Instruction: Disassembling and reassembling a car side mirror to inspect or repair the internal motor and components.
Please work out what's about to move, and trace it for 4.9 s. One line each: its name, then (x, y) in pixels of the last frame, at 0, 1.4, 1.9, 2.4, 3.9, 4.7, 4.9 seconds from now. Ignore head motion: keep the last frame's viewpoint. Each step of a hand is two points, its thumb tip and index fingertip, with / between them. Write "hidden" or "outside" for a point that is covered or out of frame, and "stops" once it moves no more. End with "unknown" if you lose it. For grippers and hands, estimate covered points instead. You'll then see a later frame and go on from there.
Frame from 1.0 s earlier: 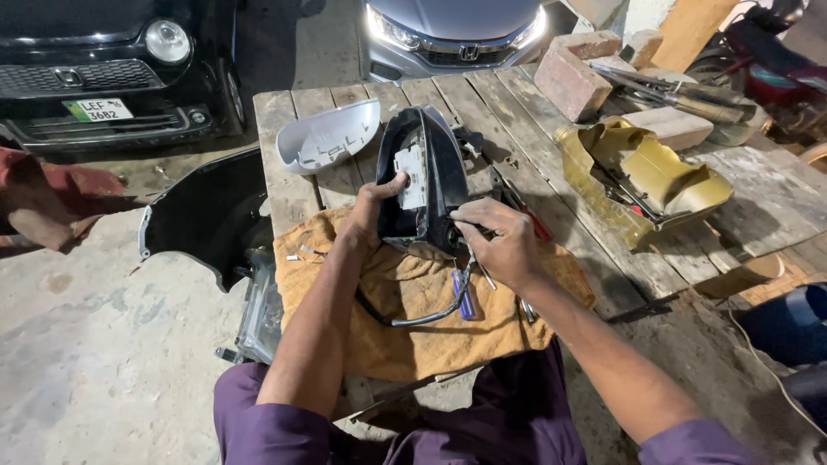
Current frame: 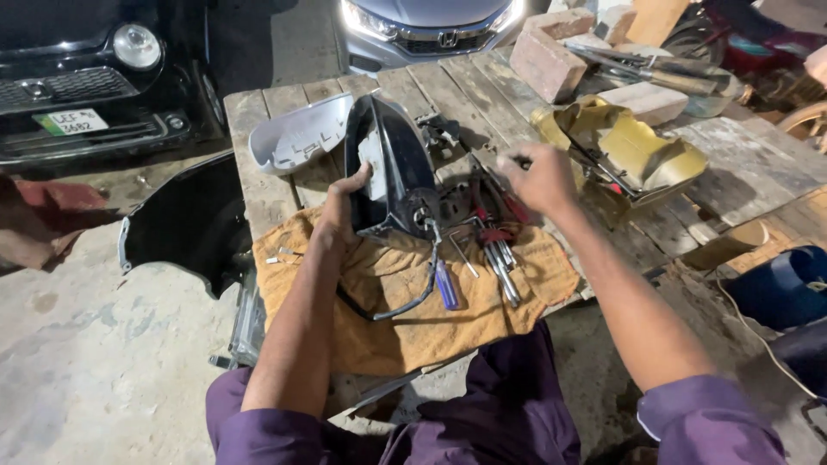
black side mirror assembly: (390, 171) (401, 181) stops
red-handled screwdriver: (504, 195) (495, 222) (496, 209) (493, 202) (496, 212) stops
left hand: (375, 160)/(384, 175) (400, 173)/(395, 192) (407, 171)/(399, 185) stops
right hand: (500, 175)/(504, 174) (501, 233)/(495, 225) (480, 219)/(490, 204) (488, 214)/(501, 202) (496, 219)/(507, 214) (503, 212)/(510, 214) (489, 226)/(509, 237)

